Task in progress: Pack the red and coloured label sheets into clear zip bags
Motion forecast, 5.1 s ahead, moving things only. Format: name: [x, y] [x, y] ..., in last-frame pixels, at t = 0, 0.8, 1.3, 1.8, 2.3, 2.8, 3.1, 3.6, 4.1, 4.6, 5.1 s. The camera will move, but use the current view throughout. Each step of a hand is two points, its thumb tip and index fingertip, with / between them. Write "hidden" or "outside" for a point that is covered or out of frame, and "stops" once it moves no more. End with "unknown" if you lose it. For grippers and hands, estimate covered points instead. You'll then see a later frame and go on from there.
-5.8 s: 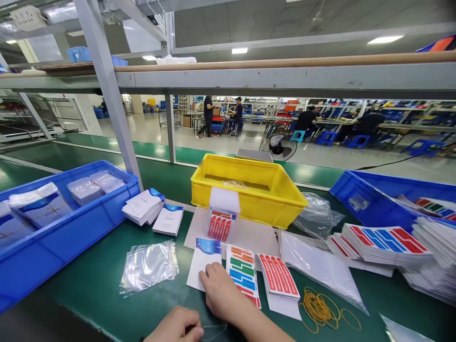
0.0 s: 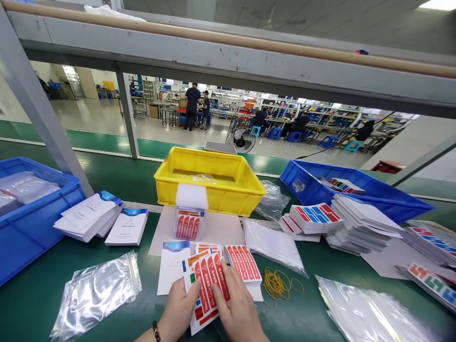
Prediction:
clear zip bag: [241, 327] [241, 327] [241, 327] [218, 332] [217, 339] [204, 334] [210, 331] [208, 327] [206, 329] [204, 335] [204, 335]
clear zip bag: hidden hidden hidden hidden hidden hidden hidden hidden hidden [101, 288] [182, 321]
red label sheet: [210, 282] [211, 296] [209, 307] [220, 271] [223, 280] outside [210, 340] [209, 335] [206, 335] [204, 340] [204, 340]
multicoloured label sheet: [197, 293] [202, 296] [209, 303] [224, 264] [225, 274] hidden hidden hidden hidden hidden hidden
left hand: [203, 276]/[207, 270] [204, 280]/[208, 283] [212, 295]/[216, 287] [211, 308]/[212, 318] [212, 309]/[207, 319] [210, 292]/[206, 303] [210, 292]/[202, 297] [209, 303]/[206, 306] [206, 315]/[208, 309] [111, 294]/[109, 307] [189, 331]/outside
right hand: [217, 285]/[218, 260] [249, 254]/[251, 250] [221, 286]/[215, 277] [235, 264]/[233, 253] [235, 268]/[235, 250] [215, 316]/[208, 312] [218, 297]/[211, 284] [209, 297]/[216, 308] [208, 302]/[215, 318] [211, 290]/[212, 302] [190, 318]/[178, 308]

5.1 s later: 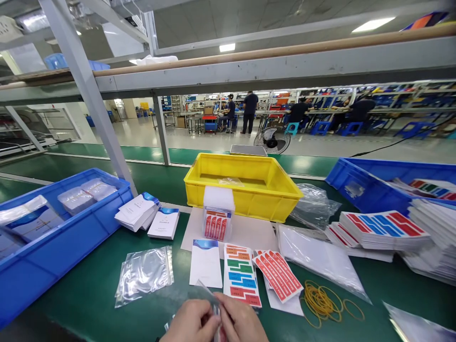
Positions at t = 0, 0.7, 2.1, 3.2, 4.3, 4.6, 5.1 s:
clear zip bag: [213, 309] [215, 319] [193, 339] hidden [267, 319] stops
red label sheet: [279, 275] [279, 275] [279, 275] [279, 275] [270, 271] [276, 262] [232, 290]
multicoloured label sheet: [241, 276] [241, 276] [241, 276] [242, 271] [237, 297] [230, 289] [232, 286]
white and blue booklet: [206, 263] [206, 263] [203, 261] [248, 322] [218, 290] [214, 285] hidden
left hand: [219, 317]/[212, 332] [220, 315]/[209, 329] [192, 322]/[185, 341] [241, 324]/[253, 335] [237, 281]/[241, 281] [229, 268]/[230, 271] [232, 276]/[235, 276]
right hand: [221, 309]/[209, 297] [224, 311]/[226, 327] [211, 286]/[203, 277] [249, 246]/[253, 250] [273, 267]/[277, 265] [291, 254]/[294, 271] [242, 269]/[249, 275]

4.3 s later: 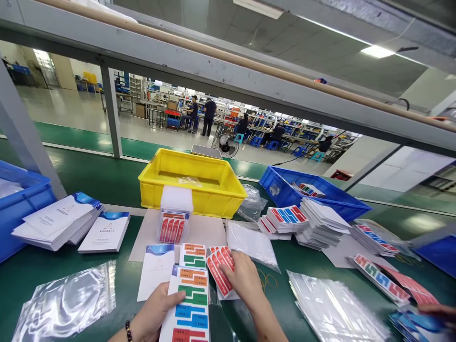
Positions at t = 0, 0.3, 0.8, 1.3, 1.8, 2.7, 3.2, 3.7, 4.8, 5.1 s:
clear zip bag: [222, 326] [222, 326] [222, 326] [188, 335] [187, 338] [187, 334] [189, 339] outside hidden hidden
clear zip bag: hidden hidden hidden hidden hidden hidden hidden hidden outside [157, 331]
red label sheet: [220, 268] [227, 261] [186, 301] [204, 258] [200, 279] outside outside outside hidden hidden
multicoloured label sheet: [190, 306] [183, 299] [186, 295] [207, 254] [202, 272] hidden hidden hidden hidden hidden
left hand: [192, 291]/[195, 287] [184, 278]/[185, 279] [187, 287]/[189, 284] [183, 310]/[183, 318] [189, 298]/[188, 307] [189, 293]/[184, 287] [190, 298]/[182, 306] [178, 301]/[180, 301] [167, 308]/[155, 337] [165, 307]/[157, 332]
right hand: [223, 263]/[226, 261] [239, 251]/[239, 265] [197, 274]/[203, 278] [222, 255]/[222, 251] [213, 263]/[214, 261] [197, 299]/[189, 288] [192, 299]/[196, 305] [193, 311]/[192, 321] [169, 324]/[157, 315] [164, 333]/[159, 312]

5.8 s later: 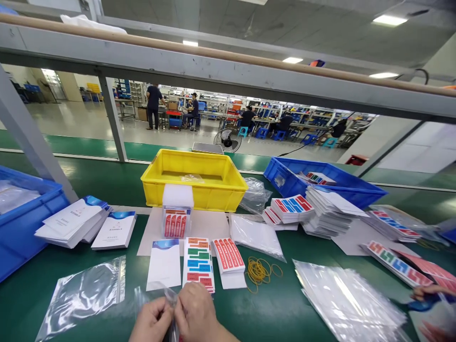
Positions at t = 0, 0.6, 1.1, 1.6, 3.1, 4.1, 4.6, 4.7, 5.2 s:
clear zip bag: [172, 312] [166, 330] outside [218, 307] stops
multicoloured label sheet: [199, 263] [199, 263] [199, 263] [199, 263] [214, 250] [190, 289] [189, 289] stops
white and blue booklet: [164, 263] [164, 263] [161, 263] [155, 276] [194, 294] [176, 283] stops
left hand: [177, 303]/[165, 325] [153, 330]/[170, 325] outside [124, 299]/[149, 320] [189, 278]/[197, 289] [192, 270]/[192, 275] [192, 271]/[194, 278] [191, 269]/[193, 277] [191, 268]/[192, 273]
right hand: [183, 298]/[182, 310] [173, 324]/[163, 329] [169, 296]/[152, 278] [158, 298]/[144, 281] [223, 229]/[219, 237] [230, 250]/[238, 251] [222, 255]/[227, 252] [222, 255]/[228, 255] [231, 258]/[239, 253]

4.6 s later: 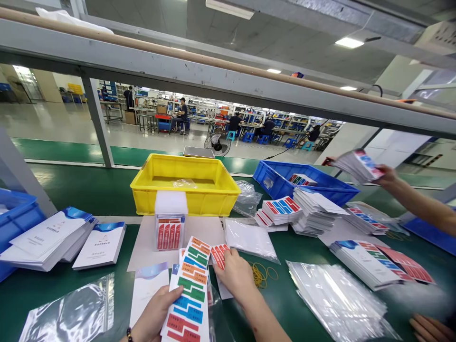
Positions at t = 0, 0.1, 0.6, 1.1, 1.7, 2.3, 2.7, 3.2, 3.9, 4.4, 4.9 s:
clear zip bag: [220, 325] [220, 325] [220, 325] [220, 325] [220, 325] [220, 325] [194, 334] [193, 341] stops
red label sheet: [221, 256] [221, 257] [226, 262] [192, 287] [185, 299] [189, 305] [203, 264] [201, 283] outside outside outside
multicoloured label sheet: [187, 306] [186, 307] [184, 308] [172, 301] [183, 303] [189, 299] [206, 261] [203, 277] hidden hidden hidden
left hand: [189, 286]/[191, 292] [188, 284]/[190, 291] [188, 283]/[189, 287] [176, 274]/[180, 281] [185, 286]/[190, 287] [191, 295]/[196, 296] [192, 317]/[193, 334] [197, 314]/[192, 323] [192, 296]/[188, 304] [193, 299]/[184, 307] [194, 301]/[183, 310]
right hand: [219, 263]/[223, 260] [219, 264]/[225, 263] [228, 266]/[236, 260] [201, 278]/[208, 286] [202, 273]/[202, 274] [201, 276]/[202, 270] [221, 252]/[222, 250] [212, 261]/[213, 260] [198, 319]/[191, 318] [200, 305]/[192, 302] [199, 302]/[201, 309]

